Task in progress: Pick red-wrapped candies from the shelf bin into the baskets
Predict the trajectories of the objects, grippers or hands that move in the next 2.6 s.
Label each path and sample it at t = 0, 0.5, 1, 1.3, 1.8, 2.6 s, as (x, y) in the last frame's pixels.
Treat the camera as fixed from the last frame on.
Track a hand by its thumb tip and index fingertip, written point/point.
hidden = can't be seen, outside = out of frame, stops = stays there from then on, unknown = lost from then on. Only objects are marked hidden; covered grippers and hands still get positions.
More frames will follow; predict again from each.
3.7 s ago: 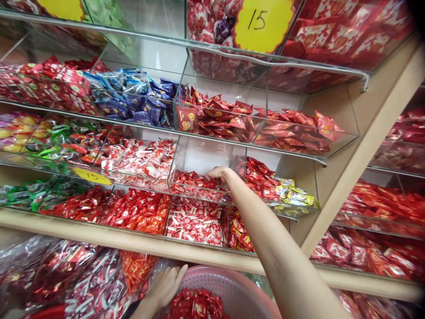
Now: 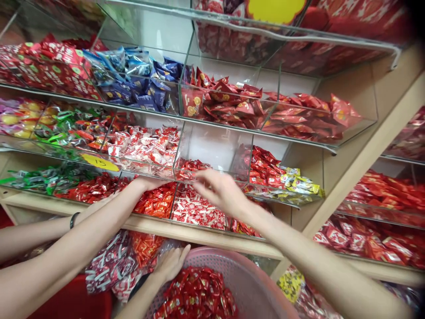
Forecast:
left hand: (188, 246)/(184, 262) (189, 247)/(185, 246) (188, 246)/(185, 261) stops
right hand: (197, 186)/(193, 182) (196, 170)/(203, 171) (197, 168)/(207, 168) (194, 177)/(202, 173) (199, 176)/(203, 172) (201, 168)/(207, 166)

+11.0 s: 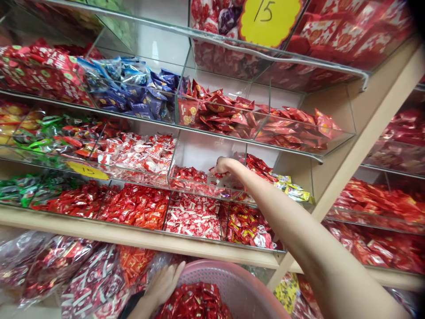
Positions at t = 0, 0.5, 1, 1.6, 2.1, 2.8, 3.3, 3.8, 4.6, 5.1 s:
handful of red-wrapped candies: (218, 173) hidden hidden (204, 272) (195, 280) hidden hidden hidden hidden hidden
left hand: (183, 263)/(179, 278) (183, 263)/(179, 279) (183, 263)/(179, 278) (184, 265)/(178, 279) (184, 266)/(178, 275) (183, 270)/(178, 272) (184, 267)/(178, 280) (181, 271)/(175, 277) (175, 272)/(172, 276) (173, 274)/(173, 275)

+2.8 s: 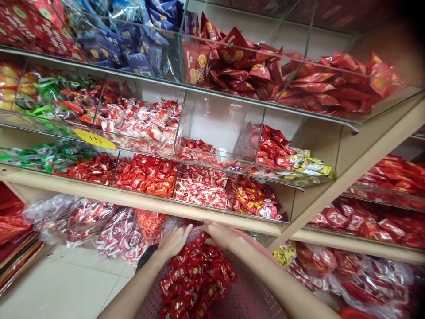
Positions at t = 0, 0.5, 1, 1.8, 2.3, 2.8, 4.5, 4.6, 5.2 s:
handful of red-wrapped candies: hidden hidden hidden hidden (213, 143) hidden (221, 137) (222, 140) (212, 151)
left hand: (191, 231)/(187, 232) (191, 228)/(186, 238) (189, 231)/(184, 236) (184, 231)/(181, 235) (182, 233)/(182, 234) (181, 235)/(181, 233) (184, 234)/(181, 236) stops
right hand: (206, 243)/(202, 234) (200, 249)/(197, 236) (198, 130)/(195, 132) (201, 132)/(204, 140) (207, 146)/(211, 144) (224, 148)/(223, 146) (210, 131)/(215, 132) (207, 135)/(212, 135) (202, 152)/(199, 151)

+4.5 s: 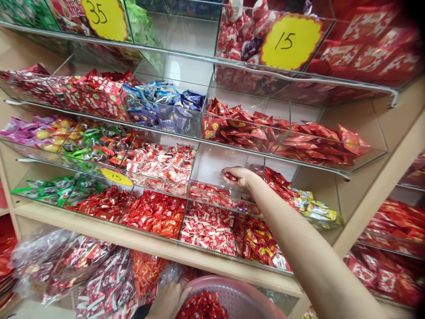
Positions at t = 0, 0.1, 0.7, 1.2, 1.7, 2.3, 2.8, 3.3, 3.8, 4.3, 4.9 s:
handful of red-wrapped candies: (230, 177) (230, 180) (221, 189) (209, 178) (208, 184) (217, 176) (230, 207) outside hidden hidden hidden
right hand: (219, 171)/(224, 172) (217, 175)/(221, 175) (212, 190)/(209, 189) (205, 183)/(203, 182) (204, 192)/(202, 189) (209, 168)/(213, 174) (226, 192)/(217, 196) outside outside outside outside

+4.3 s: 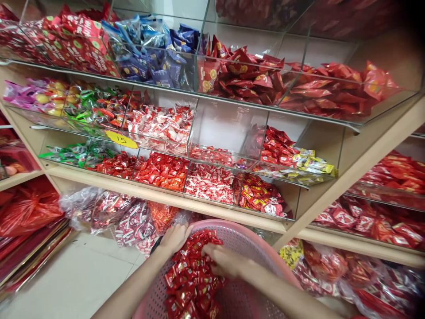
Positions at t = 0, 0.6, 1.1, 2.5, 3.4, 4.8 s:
left hand: (193, 226)/(187, 231) (193, 227)/(187, 230) (192, 226)/(187, 230) (184, 226)/(180, 228) (204, 157)/(212, 146) (204, 156)/(212, 147)
right hand: (214, 269)/(203, 258) (205, 265)/(199, 260) (207, 239)/(202, 230) (210, 147)/(218, 149) (216, 143)/(216, 139) (223, 152)/(225, 149)

